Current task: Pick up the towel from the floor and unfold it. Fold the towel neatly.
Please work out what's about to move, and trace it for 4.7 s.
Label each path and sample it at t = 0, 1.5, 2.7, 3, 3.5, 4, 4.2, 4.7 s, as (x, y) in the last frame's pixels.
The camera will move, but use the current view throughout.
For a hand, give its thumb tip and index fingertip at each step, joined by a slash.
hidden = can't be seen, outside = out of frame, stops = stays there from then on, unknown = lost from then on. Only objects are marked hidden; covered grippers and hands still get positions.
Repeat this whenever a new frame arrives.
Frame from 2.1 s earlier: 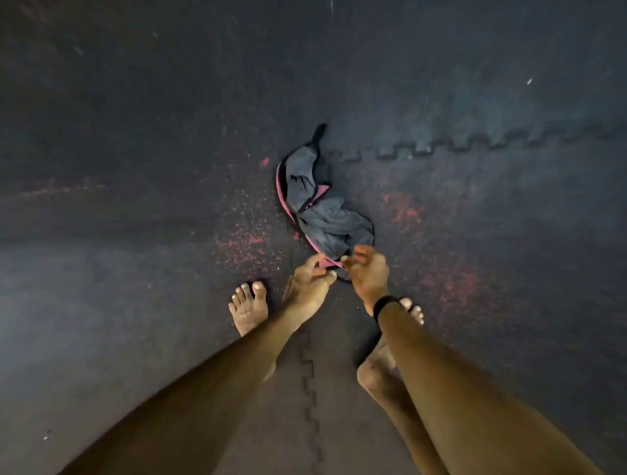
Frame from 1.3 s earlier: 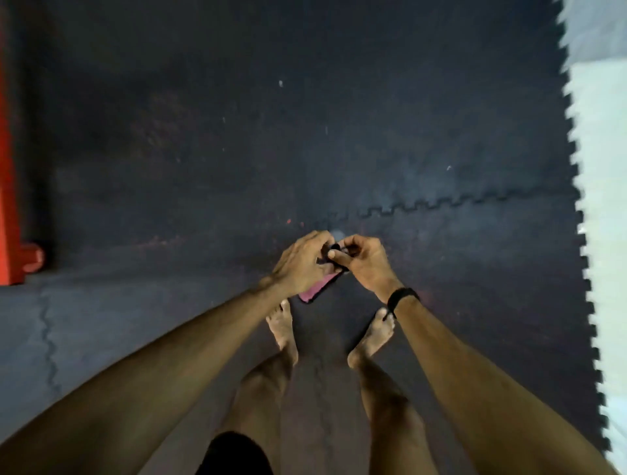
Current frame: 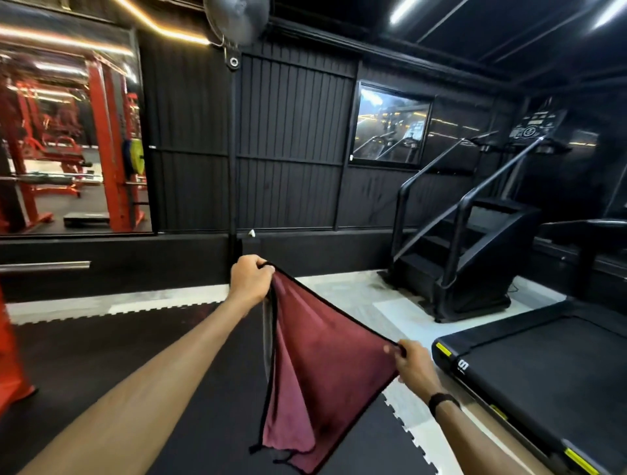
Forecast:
grey and pink towel: (318, 362) (354, 409) (522, 303) (500, 353) (532, 268) (537, 264) (544, 253) (567, 242)
left hand: (270, 270)/(272, 274) (363, 328)/(371, 326) (508, 247)/(495, 240) (480, 306)/(477, 299) (503, 253)/(507, 246) (523, 243)/(525, 235) (526, 233)/(531, 225) (552, 226)/(554, 216)
right hand: (386, 345)/(397, 360) (380, 335)/(382, 340) (581, 239)/(582, 245) (535, 320)/(542, 326) (569, 257)/(567, 253) (572, 257)/(576, 247) (577, 244)/(581, 237) (591, 239)/(598, 231)

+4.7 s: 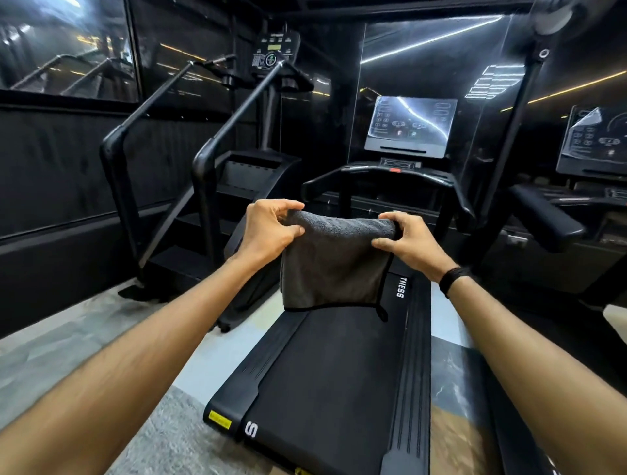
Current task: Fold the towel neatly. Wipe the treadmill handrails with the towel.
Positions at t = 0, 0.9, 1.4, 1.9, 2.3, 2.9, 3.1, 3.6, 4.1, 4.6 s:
grey and pink towel: (336, 261) (328, 222) (346, 195) (338, 162) (319, 159) (311, 169) (311, 183) (308, 191) (315, 184) (317, 176)
left hand: (303, 231)/(302, 205) (306, 202)/(307, 204) (327, 186)/(327, 187) (319, 150)/(319, 152) (300, 152)/(301, 152) (296, 168)/(291, 171) (298, 187)/(297, 186) (286, 183)/(284, 190) stops
right hand: (372, 245)/(377, 223) (348, 209)/(358, 211) (358, 188)/(365, 190) (351, 150)/(357, 151) (330, 150)/(338, 153) (310, 155)/(314, 155) (297, 175)/(301, 181) (298, 190)/(300, 193) (302, 184)/(306, 187) (309, 174)/(312, 177)

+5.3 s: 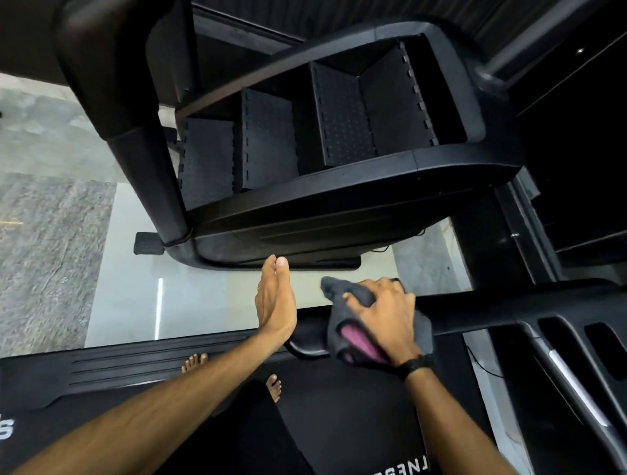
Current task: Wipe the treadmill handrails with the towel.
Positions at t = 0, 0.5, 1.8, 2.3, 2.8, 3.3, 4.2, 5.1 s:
grey and pink towel: (370, 323) (337, 323) (405, 299) (387, 329) (371, 304) (448, 312) (448, 315) (457, 316)
left hand: (277, 262)/(270, 255) (274, 263)/(271, 256) (314, 278)/(290, 262) (288, 262)/(266, 250) (330, 269)/(309, 246) (364, 282)/(342, 256) (388, 279)/(363, 298) (401, 307)/(355, 313)
right hand: (350, 292)/(358, 294) (289, 298)/(296, 295) (353, 280)/(368, 289) (365, 315)/(362, 299) (325, 288)/(334, 294) (429, 284)/(428, 287) (433, 296)/(431, 289) (438, 296)/(432, 290)

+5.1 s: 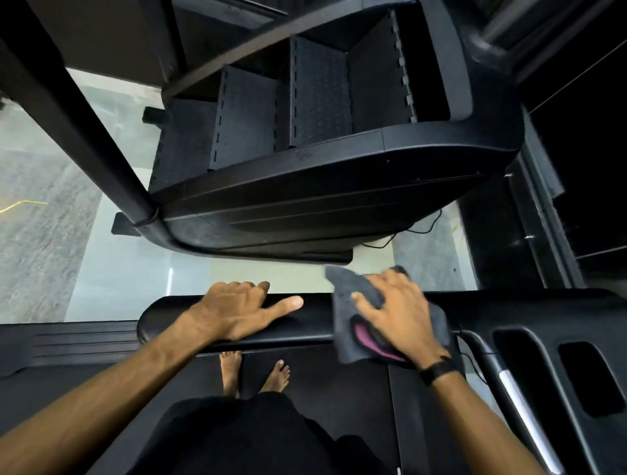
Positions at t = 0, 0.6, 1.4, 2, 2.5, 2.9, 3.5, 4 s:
grey and pink towel: (380, 318) (319, 313) (205, 313) (340, 311) (261, 313) (264, 327) (339, 325) (436, 320)
left hand: (297, 302)/(262, 305) (248, 238)/(248, 236) (109, 214)/(155, 235) (222, 234)/(237, 253) (196, 226)/(217, 251) (264, 231)/(274, 253) (359, 257)/(353, 271) (429, 263)/(403, 252)
right hand: (356, 292)/(361, 286) (277, 288)/(286, 283) (133, 296)/(166, 287) (309, 283)/(317, 278) (203, 288)/(226, 278) (234, 299)/(242, 274) (318, 303)/(322, 277) (414, 295)/(412, 289)

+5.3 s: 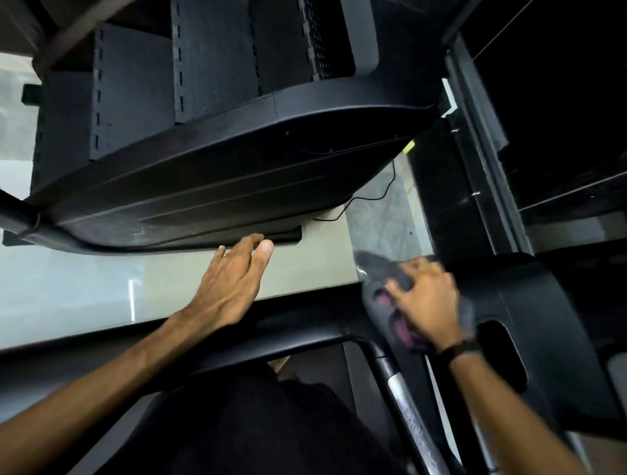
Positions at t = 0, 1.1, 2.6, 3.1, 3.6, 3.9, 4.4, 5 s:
grey and pink towel: (411, 306) (447, 309) (413, 287) (510, 266) (508, 282) (495, 302) (519, 308) (518, 351)
left hand: (267, 242)/(268, 237) (390, 263)/(371, 252) (349, 231)/(346, 240) (417, 237)/(395, 232) (434, 238)/(416, 233) (452, 254)/(435, 245) (457, 268)/(436, 247) (460, 272)/(437, 250)
right hand: (392, 276)/(402, 277) (435, 280)/(437, 272) (371, 267)/(386, 269) (497, 249)/(513, 253) (512, 259)/(517, 263) (489, 285)/(494, 275) (512, 289)/(527, 288) (538, 327)/(561, 331)

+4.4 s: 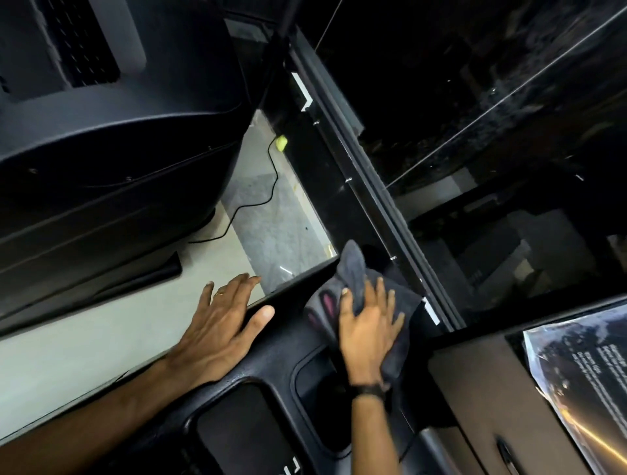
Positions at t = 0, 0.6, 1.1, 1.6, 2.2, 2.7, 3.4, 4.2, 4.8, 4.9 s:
grey and pink towel: (362, 313) (370, 361) (377, 396) (323, 453) (320, 320) (201, 403) (273, 346) (299, 310) (252, 349) (255, 347)
left hand: (267, 308)/(260, 276) (270, 312)/(263, 279) (267, 308)/(260, 281) (256, 302)/(255, 275) (194, 296)/(205, 270) (147, 280)/(173, 259) (98, 299)/(136, 288) (136, 313)/(155, 299) (199, 327)/(206, 285) (204, 328)/(209, 283)
right hand: (349, 297)/(369, 287) (379, 331)/(403, 324) (385, 375)/(399, 371) (317, 429)/(346, 399) (307, 278)/(324, 271) (166, 368)/(188, 347) (261, 307)/(282, 303) (266, 291)/(286, 290) (228, 312)/(237, 311) (236, 315)/(247, 305)

